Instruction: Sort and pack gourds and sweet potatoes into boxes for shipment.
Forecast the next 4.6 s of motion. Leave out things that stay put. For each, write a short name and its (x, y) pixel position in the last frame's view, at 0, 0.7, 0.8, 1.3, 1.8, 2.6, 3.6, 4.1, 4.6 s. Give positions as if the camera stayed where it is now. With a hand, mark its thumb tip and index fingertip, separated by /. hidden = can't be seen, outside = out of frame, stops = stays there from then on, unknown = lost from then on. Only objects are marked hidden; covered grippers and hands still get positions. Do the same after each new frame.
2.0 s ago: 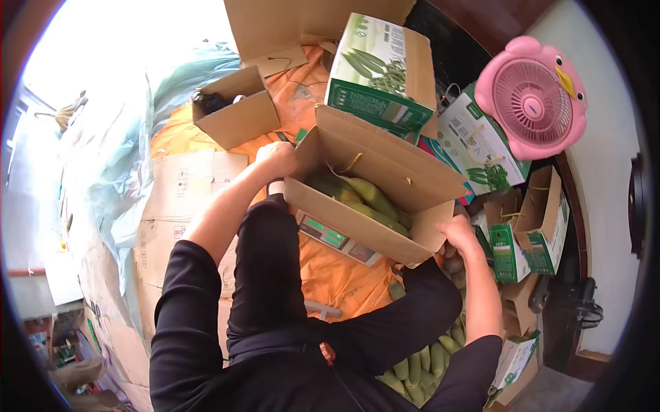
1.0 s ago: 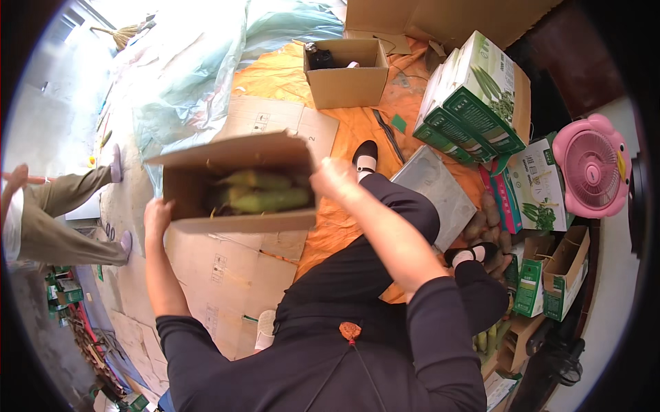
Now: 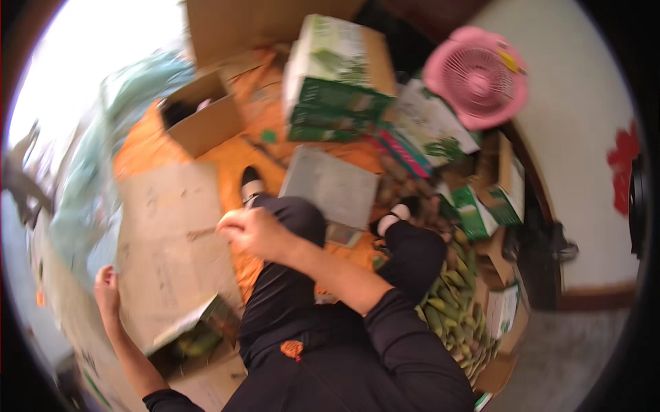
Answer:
open green and white carton with yellow handles: (503, 177) (503, 177) (503, 177) (503, 177) (504, 177) (508, 199) (467, 203) (398, 169) (367, 172)
left hand: (116, 274)/(113, 266) (218, 287)/(211, 274) (218, 285)/(211, 272) (228, 276)/(225, 264) (231, 276)/(230, 263) (215, 257)/(216, 253) (405, 263)/(427, 243) (351, 181)/(337, 160) (324, 182)/(315, 152)
right hand: (223, 232)/(221, 229) (424, 180)/(420, 177) (434, 179)/(431, 178) (472, 206)/(476, 204) (491, 196)/(491, 190) (524, 234)/(525, 233) (540, 205)/(532, 200) (365, 204)/(375, 174) (397, 224)/(390, 208)

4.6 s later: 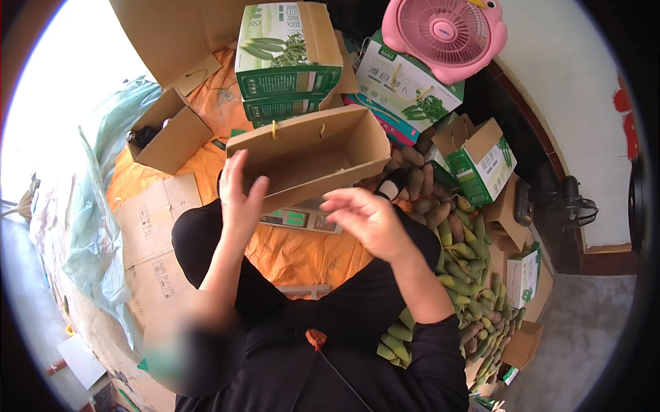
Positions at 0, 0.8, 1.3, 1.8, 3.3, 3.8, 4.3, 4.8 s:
slender green gourd: hidden (404, 303) (388, 304) (404, 294) (334, 189) stops
left hand: (260, 181)/(245, 153) (291, 190)/(296, 183) (279, 195)/(286, 186) (284, 194)/(289, 190) (283, 195)/(286, 194) stops
right hand: (336, 215)/(327, 197) (436, 251)/(438, 244) (396, 308)/(396, 296) (404, 307)/(412, 295) (336, 159)/(338, 140) (400, 245)/(405, 241) (373, 304)/(383, 300) (367, 305)/(383, 303)

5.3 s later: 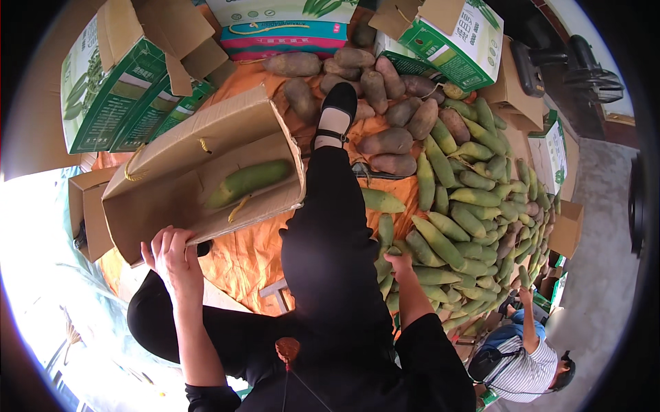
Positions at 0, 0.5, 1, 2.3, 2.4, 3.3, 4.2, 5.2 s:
plump pale green gourd: (392, 254) (399, 246) (463, 153) (239, 187) stops
dark green gourd with pale tip: hidden hidden hidden hidden hidden hidden (418, 152) (188, 189)
left hand: (187, 248)/(190, 237) (192, 245)/(195, 234) (197, 238)/(198, 230) (196, 232)/(196, 225) (198, 230)/(197, 225) (206, 229)/(209, 221) (196, 233)/(200, 227) (195, 234)/(199, 224)
right hand: (385, 251)/(398, 250) (387, 248)/(396, 242) (487, 180)/(523, 141) (403, 170)/(405, 166) (393, 200)/(396, 197) (372, 188)/(370, 175) (413, 168)/(431, 149) (145, 216)/(140, 179)

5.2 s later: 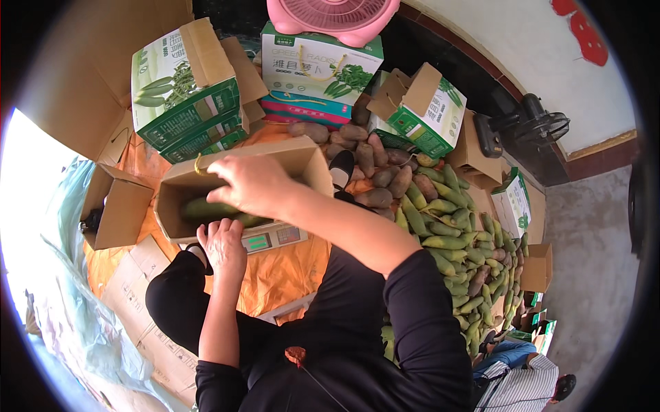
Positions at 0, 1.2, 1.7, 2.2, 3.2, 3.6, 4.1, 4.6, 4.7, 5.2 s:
left hand: (232, 235)/(237, 228) (226, 248)/(230, 239) stops
right hand: (220, 196)/(222, 170) (424, 151)/(438, 140) (402, 140)/(406, 122) (405, 138)/(419, 130) (418, 151)/(425, 145) (454, 152)/(473, 157) (446, 152)/(445, 155) (437, 135)/(449, 136) (425, 137)/(435, 137) (393, 137)/(399, 133)

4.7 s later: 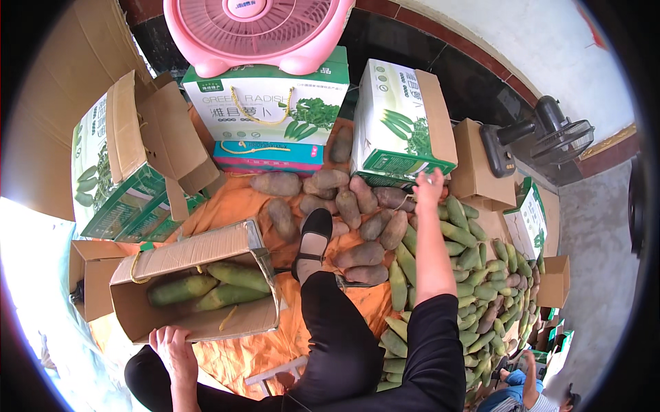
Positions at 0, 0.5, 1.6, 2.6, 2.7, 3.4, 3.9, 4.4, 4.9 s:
curved green gourd: hidden hidden hidden (403, 275) (406, 273) (207, 286) (216, 302) stops
long yellow-green gourd: hidden hidden hidden hidden hidden hidden (390, 356) (404, 331) (409, 324)
left hand: (183, 344)/(187, 337) (183, 343)/(187, 335) (165, 359)/(153, 334) (161, 345)/(150, 323) (162, 344)/(152, 322) (164, 344)/(156, 324) (158, 343)/(151, 322) (158, 342)/(148, 322) (165, 341)/(155, 321)
right hand: (418, 172)/(431, 168) (377, 179)/(385, 171) (343, 338)/(343, 329) (401, 310)/(415, 291) (409, 299)/(424, 282) (214, 317)/(219, 279) (355, 290)/(358, 277) (399, 338)/(407, 322) (412, 343)/(424, 324)

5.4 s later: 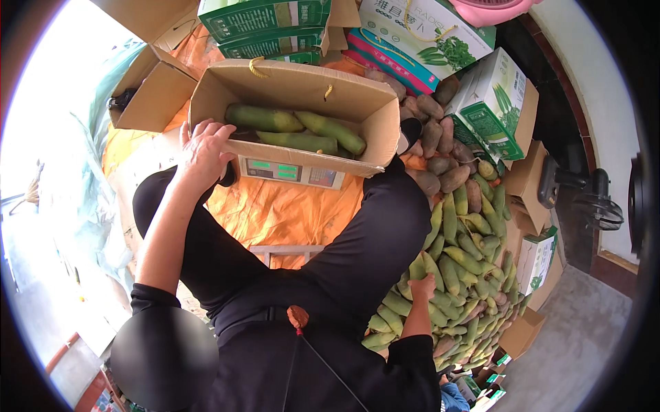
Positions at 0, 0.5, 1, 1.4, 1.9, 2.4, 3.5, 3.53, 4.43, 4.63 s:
long yellow-green gourd: (418, 270) (450, 143) (300, 103) stops
thick tapered green gourd: hidden hidden hidden hidden (402, 273) (407, 271) hidden hidden (281, 128) (281, 128)
right hand: (411, 283)/(429, 275) (445, 189)/(467, 161) (340, 98)/(350, 63) (434, 195)/(441, 188) (399, 275)/(413, 267) (377, 255)/(380, 247) (399, 248)/(408, 238) (406, 242)/(416, 233) (352, 99)/(365, 72) (388, 106)/(399, 84)

